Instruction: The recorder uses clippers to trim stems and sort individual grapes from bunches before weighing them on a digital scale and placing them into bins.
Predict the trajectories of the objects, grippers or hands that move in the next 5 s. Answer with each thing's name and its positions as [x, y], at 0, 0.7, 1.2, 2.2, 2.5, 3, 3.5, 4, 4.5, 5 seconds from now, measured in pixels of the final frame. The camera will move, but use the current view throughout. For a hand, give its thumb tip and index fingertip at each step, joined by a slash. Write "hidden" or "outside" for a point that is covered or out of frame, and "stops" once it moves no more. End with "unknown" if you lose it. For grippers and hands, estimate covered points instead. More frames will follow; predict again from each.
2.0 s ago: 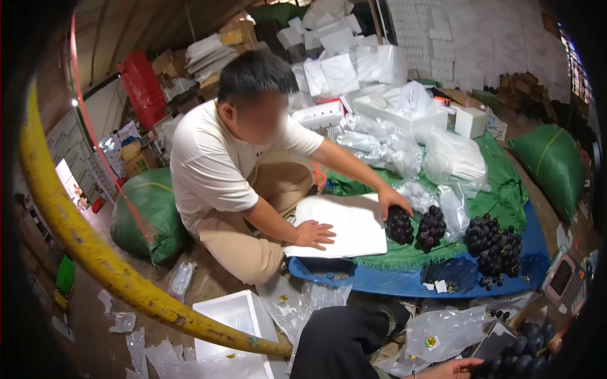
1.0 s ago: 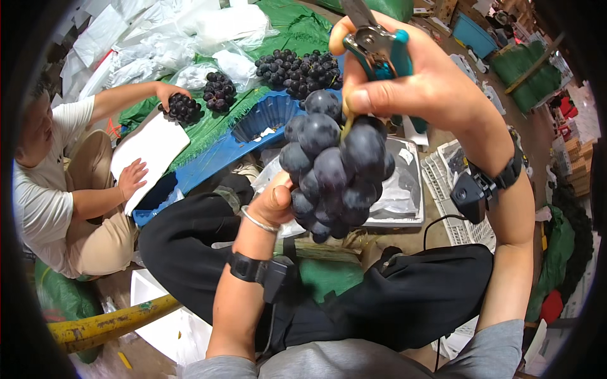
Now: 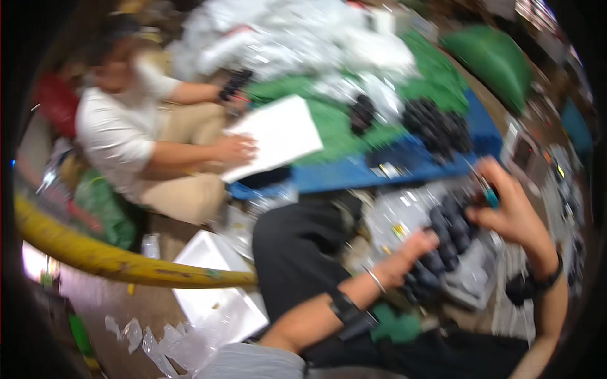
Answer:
large dark grape bunch: [444, 242] [405, 193] [406, 136] [367, 128] [357, 137] [406, 213] [429, 230] [420, 231] [409, 227] [413, 231]
teal-handled clippers: [486, 189] [490, 175] [493, 171] [465, 176] [465, 180] [492, 154] [481, 172] [493, 195] [457, 240] [459, 237]
left hand: [433, 234]/[440, 223] [378, 164]/[428, 169] [343, 99]/[411, 99] [312, 112]/[381, 91] [298, 127]/[371, 102] [386, 222]/[412, 201] [412, 251]/[421, 222] [407, 250]/[416, 224] [410, 261]/[394, 220] [416, 261]/[390, 216]
right hand: [474, 210]/[480, 175] [472, 197]/[476, 171] [455, 210]/[472, 154] [442, 189]/[442, 160] [444, 194]/[446, 162] [458, 187]/[471, 133] [463, 207]/[466, 166] [481, 212]/[483, 181] [468, 255]/[468, 236] [467, 253]/[472, 237]

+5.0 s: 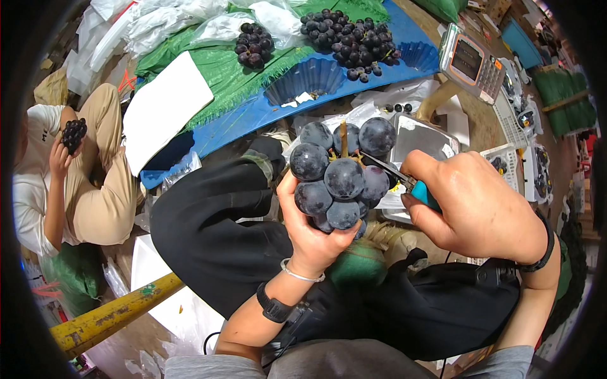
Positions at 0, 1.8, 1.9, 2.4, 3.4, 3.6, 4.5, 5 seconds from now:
large dark grape bunch: [341, 177] [370, 203] [369, 206] [362, 194] [351, 180] [325, 170] [145, 113] [154, 119]
teal-handled clippers: [408, 183] [448, 123] [439, 126] [425, 115] hidden hidden [333, 83] [343, 90]
left hand: [355, 215]/[307, 164] [353, 223]/[349, 183] [350, 224]/[352, 188] [347, 225]/[354, 180] [319, 175]/[352, 164] [269, 153]/[328, 136] [86, 136]/[156, 55] [82, 140]/[155, 51]
right hand: [424, 203]/[427, 180] [437, 168]/[435, 134] [425, 178]/[420, 141] [417, 177]/[410, 129] unknown

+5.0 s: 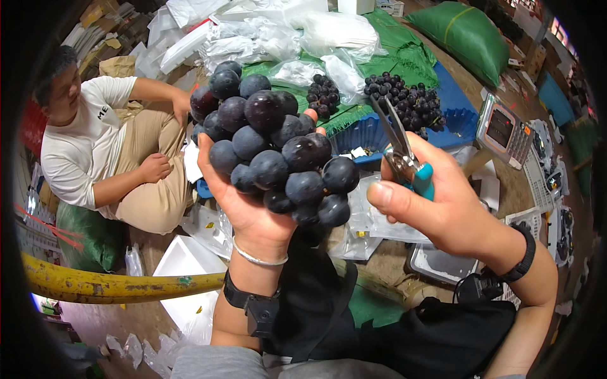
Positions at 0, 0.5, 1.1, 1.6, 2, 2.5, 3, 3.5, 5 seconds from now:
large dark grape bunch: [270, 144] [289, 147] [297, 148] [346, 148] [378, 147] [352, 157] [332, 141] [290, 150] [302, 183]
teal-handled clippers: [404, 159] [406, 170] [416, 162] [404, 119] [432, 128] [410, 131] [439, 153] [474, 122] hidden
clear plastic bag with yellow sticker: [384, 218] [384, 218] [384, 218] [384, 218] [384, 218] [384, 218] [384, 218] [384, 218] [365, 203]
left hand: [202, 135]/[277, 94] [212, 130]/[300, 94] [236, 128]/[317, 110] [298, 121]/[357, 117] [334, 139]/[362, 127] [285, 134]/[377, 125] [274, 124]/[338, 108] [242, 138]/[289, 116] [256, 168]/[316, 152]
right hand: [377, 192]/[392, 183] [365, 216]/[377, 158] [380, 190]/[388, 148] [361, 152]/[383, 116] [409, 130]/[404, 126] [397, 109]/[375, 127] [401, 195]/[420, 162] [445, 160]/[456, 139] [384, 179]/[384, 177]

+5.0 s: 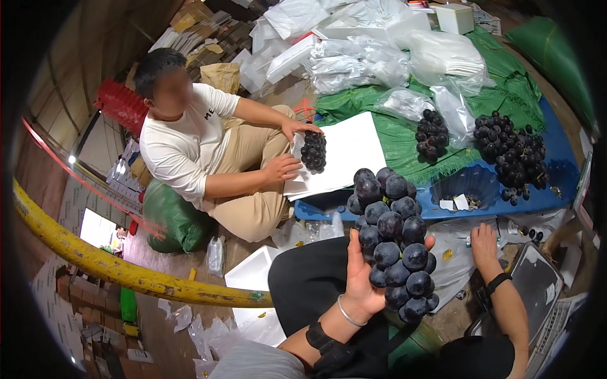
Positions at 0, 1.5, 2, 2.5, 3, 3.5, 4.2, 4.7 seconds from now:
large dark grape bunch: [394, 242] [509, 288] [519, 308] [521, 312] [521, 312] [523, 311] stops
teal-handled clippers: hidden [540, 325] [525, 337] [492, 378] [500, 368] [501, 351] [510, 340] [514, 351]
clear plastic bag with yellow sticker: [453, 258] [466, 246] stops
left hand: [349, 227]/[414, 218] [521, 275]/[523, 283] [540, 311]/[535, 302] [499, 260]/[500, 257] [481, 283]/[483, 279] [511, 315]/[510, 293] [520, 303]/[520, 295] [501, 335]/[514, 317]
right hand: [478, 235]/[479, 233] [536, 321]/[541, 313] [526, 331]/[528, 326] [496, 373]/[495, 368] [495, 370]/[494, 366] [497, 359]/[494, 356] [508, 348]/[500, 353] [513, 356]/[507, 357]

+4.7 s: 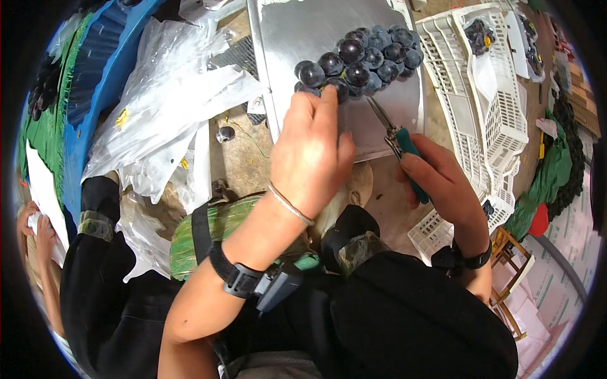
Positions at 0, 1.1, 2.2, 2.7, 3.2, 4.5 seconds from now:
teal-handled clippers: [398, 142] [376, 93] [382, 83] [384, 157] [370, 171] [420, 77]
small dark grape cluster: hidden hidden hidden [280, 79] [90, 44] outside
left hand: [339, 137]/[332, 95] [347, 158]/[356, 125] [336, 148]/[340, 130] [287, 100]/[281, 69] [96, 45]/[97, 38] [378, 62]/[356, 36]
right hand: [407, 157]/[397, 155] [367, 85]/[403, 112] [366, 80]/[404, 107] [399, 161]/[380, 169] [372, 178]/[368, 185] [405, 75]/[408, 66]

